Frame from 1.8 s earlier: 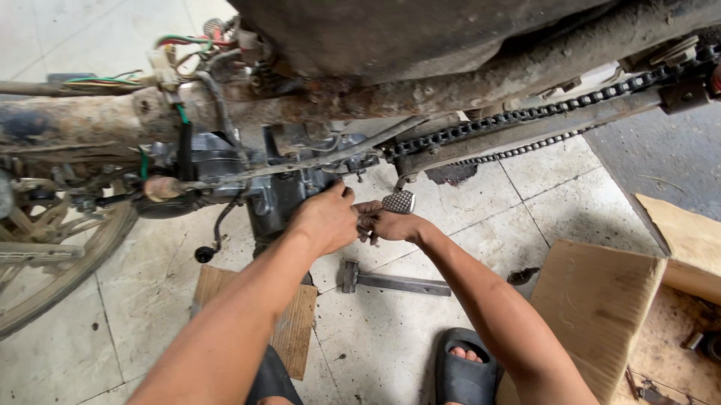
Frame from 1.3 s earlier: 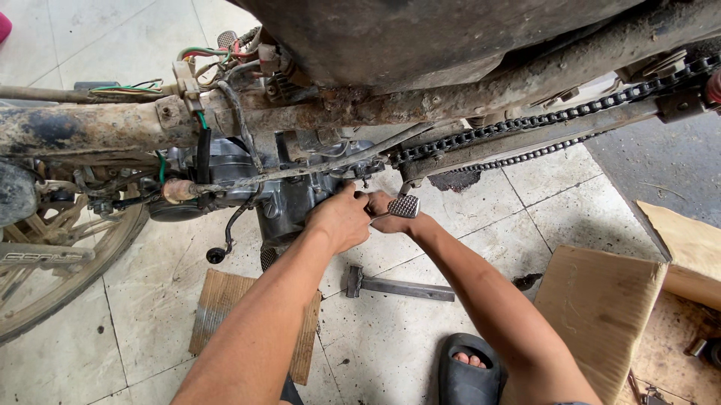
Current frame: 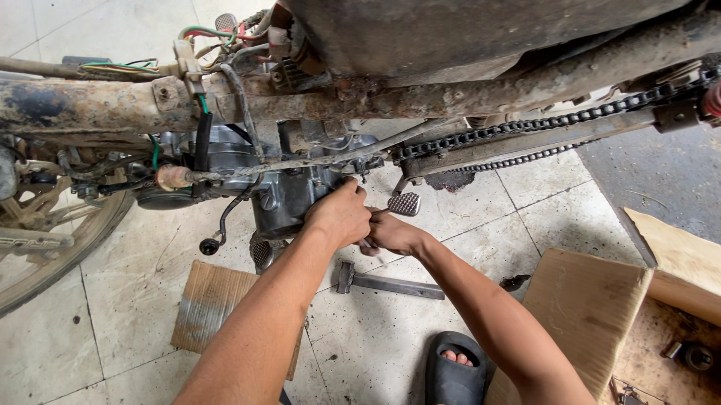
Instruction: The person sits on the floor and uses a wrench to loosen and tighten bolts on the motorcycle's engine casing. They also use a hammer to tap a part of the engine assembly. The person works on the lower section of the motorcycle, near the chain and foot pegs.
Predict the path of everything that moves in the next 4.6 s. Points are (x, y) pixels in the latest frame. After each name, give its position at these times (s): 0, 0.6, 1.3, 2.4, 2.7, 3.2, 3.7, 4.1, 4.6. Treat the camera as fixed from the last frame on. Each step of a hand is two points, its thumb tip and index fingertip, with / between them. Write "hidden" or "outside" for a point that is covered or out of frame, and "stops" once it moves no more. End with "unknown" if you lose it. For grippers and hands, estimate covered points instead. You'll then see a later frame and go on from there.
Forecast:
small silver combination wrench: hidden (369, 206) (367, 199) (368, 200) (366, 199) (367, 200) (359, 199) (377, 213) (478, 268)
left hand: (352, 224)/(349, 227) (356, 208)/(351, 206) (353, 210)/(353, 216) (359, 220)/(350, 219) (360, 219)/(345, 217) (360, 220)/(342, 216) (355, 217)/(340, 215) (358, 218)/(341, 215) (363, 214)/(345, 212)
right hand: (359, 226)/(354, 230) (359, 217)/(359, 211) (361, 215)/(362, 212) (358, 216)/(362, 216) (353, 210)/(356, 213) (353, 211)/(349, 210) (348, 213)/(346, 209) (370, 217)/(367, 214) (481, 269)/(478, 253)

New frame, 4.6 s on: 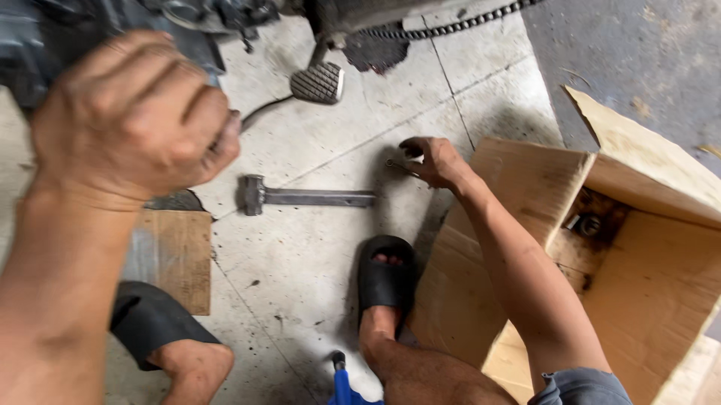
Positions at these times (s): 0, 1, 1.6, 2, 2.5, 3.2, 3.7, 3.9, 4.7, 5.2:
steel hammer: (304, 197) (304, 197) (304, 197) (304, 197) (294, 194) (283, 163) (240, 142) (264, 157) (276, 186) (269, 171)
small silver combination wrench: (403, 165) (415, 175) stops
small bolt: hidden hidden (404, 215) (379, 188) (340, 165) stops
metal gear shift lever with textured pads: (250, 117) (250, 117) (250, 117) (250, 117) (250, 117) (250, 117) (250, 117) (250, 117) (250, 117) (186, 137)
left hand: (235, 104)/(203, 104) (353, 372)/(342, 365) (199, 95)/(185, 106) (207, 98)/(188, 113) (216, 98)/(193, 107) (114, 178)/(61, 156) (134, 97)/(110, 71) (121, 87)/(107, 60) (20, 189)/outside (4, 155)/(31, 151)
right hand: (406, 166)/(403, 148) (446, 223)/(448, 217) (408, 216)/(405, 206) (380, 193)/(379, 189) (323, 201)/(323, 184) (264, 166)/(268, 155) (233, 168)/(235, 152) (241, 159)/(239, 136) (248, 173)/(250, 164) (256, 191)/(259, 185)

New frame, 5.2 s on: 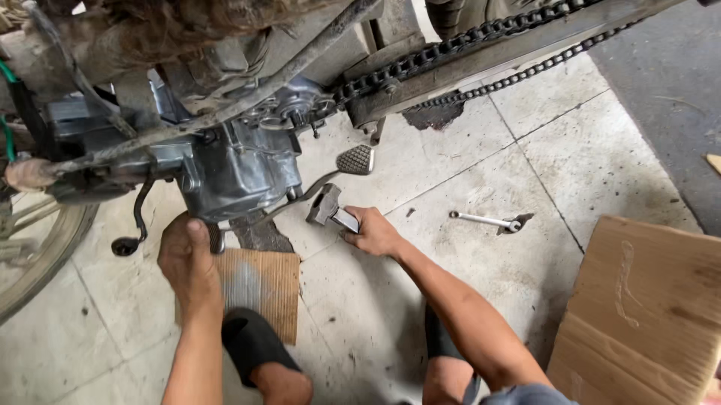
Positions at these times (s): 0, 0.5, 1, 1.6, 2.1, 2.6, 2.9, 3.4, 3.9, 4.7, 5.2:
steel hammer: (351, 224) (361, 238) (358, 225) (362, 243) (373, 231) (359, 227) (349, 229) (374, 217) (375, 211) (369, 253) (369, 253)
small bolt: (410, 211) (410, 211) (410, 211) (410, 211) (410, 211) (410, 211) (410, 211) (410, 211) (412, 215) (415, 220) (396, 221)
metal gear shift lever with textured pads: (287, 206) (289, 221) (284, 211) (289, 220) (293, 207) (293, 201) (292, 203) (292, 211) (290, 216) (291, 211) (284, 212)
left hand: (195, 220)/(207, 216) (242, 213)/(180, 184) (243, 212)/(185, 191) (243, 218)/(186, 200) (253, 215)/(199, 199) (245, 220)/(196, 202) (244, 222)/(195, 206) (248, 214)/(200, 201) (242, 212)/(190, 202) (283, 216)/(289, 201) (283, 200)/(286, 189)
right hand: (342, 240)/(344, 235) (350, 227)/(351, 228) (346, 224)/(353, 220) (346, 240)/(355, 242) (355, 217)/(363, 217) (335, 230)/(345, 239) (334, 233)/(343, 241) (350, 208)/(359, 208) (352, 204)/(361, 207) (425, 221)/(416, 222) (405, 229)/(391, 230)

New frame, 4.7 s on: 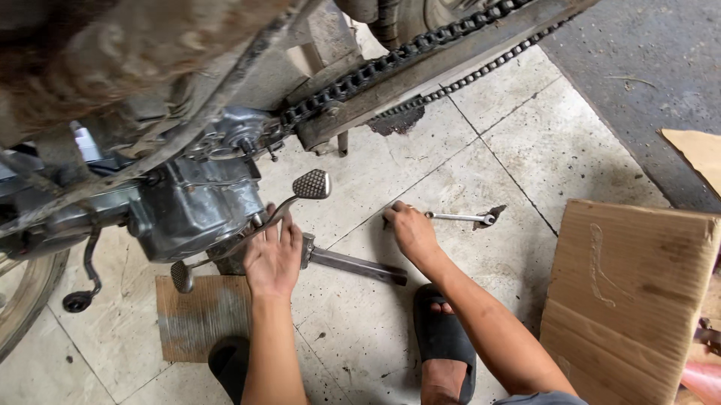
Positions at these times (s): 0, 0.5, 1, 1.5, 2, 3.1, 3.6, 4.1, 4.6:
small bolt: (386, 222) (367, 225) hidden hidden hidden hidden hidden hidden hidden
left hand: (248, 237)/(253, 220) (247, 220)/(249, 208) (245, 257)/(242, 246) (223, 238)/(230, 215) (230, 241)/(236, 218) (235, 235)/(238, 222) (239, 231)/(242, 220) (242, 229)/(243, 220) (247, 227)/(248, 220)
right hand: (396, 222)/(387, 224) (376, 232)/(364, 235) (278, 210)/(279, 193) (266, 207)/(263, 194) (269, 207)/(264, 200) (262, 208)/(272, 206) (262, 205)/(275, 205) (267, 205)/(273, 199) (267, 201)/(277, 199)

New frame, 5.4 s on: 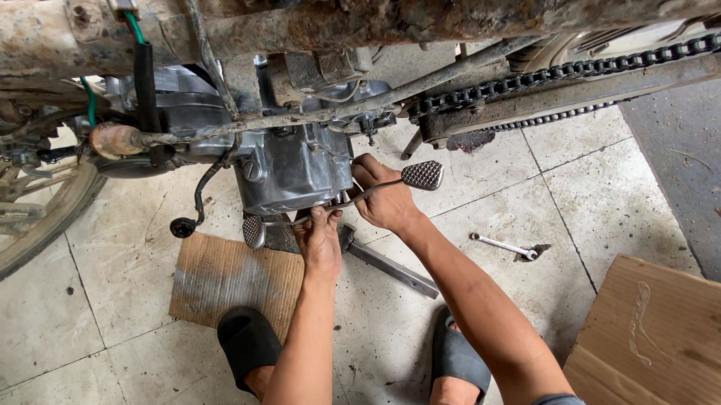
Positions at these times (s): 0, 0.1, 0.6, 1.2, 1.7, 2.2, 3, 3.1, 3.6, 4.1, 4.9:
small silver combination wrench: (505, 245) (505, 245) (505, 245) (505, 245) (492, 243) (353, 176) (379, 218) (382, 223) (384, 220) (385, 226) (377, 224)
metal gear shift lever with textured pads: (336, 208) (336, 209) (334, 208) (335, 211) (348, 200) stops
left hand: (319, 206)/(319, 202) (320, 205)/(319, 201) (318, 206)/(318, 202) (317, 209)/(318, 205) (334, 224)/(328, 215) (334, 158)/(334, 148) (342, 168)/(332, 164) (342, 171)/(331, 165) (344, 169)/(331, 165) (343, 166)/(331, 166) (339, 162)/(331, 162)
right hand: (347, 183)/(354, 183) (349, 184)/(355, 184) (349, 186)/(351, 179) (349, 183)/(350, 181) (500, 244)/(497, 248) (359, 177)/(352, 182) (347, 178)/(353, 181) (358, 184)/(359, 189) (369, 184)/(363, 171) (363, 193)/(360, 188) (355, 175)/(360, 185)

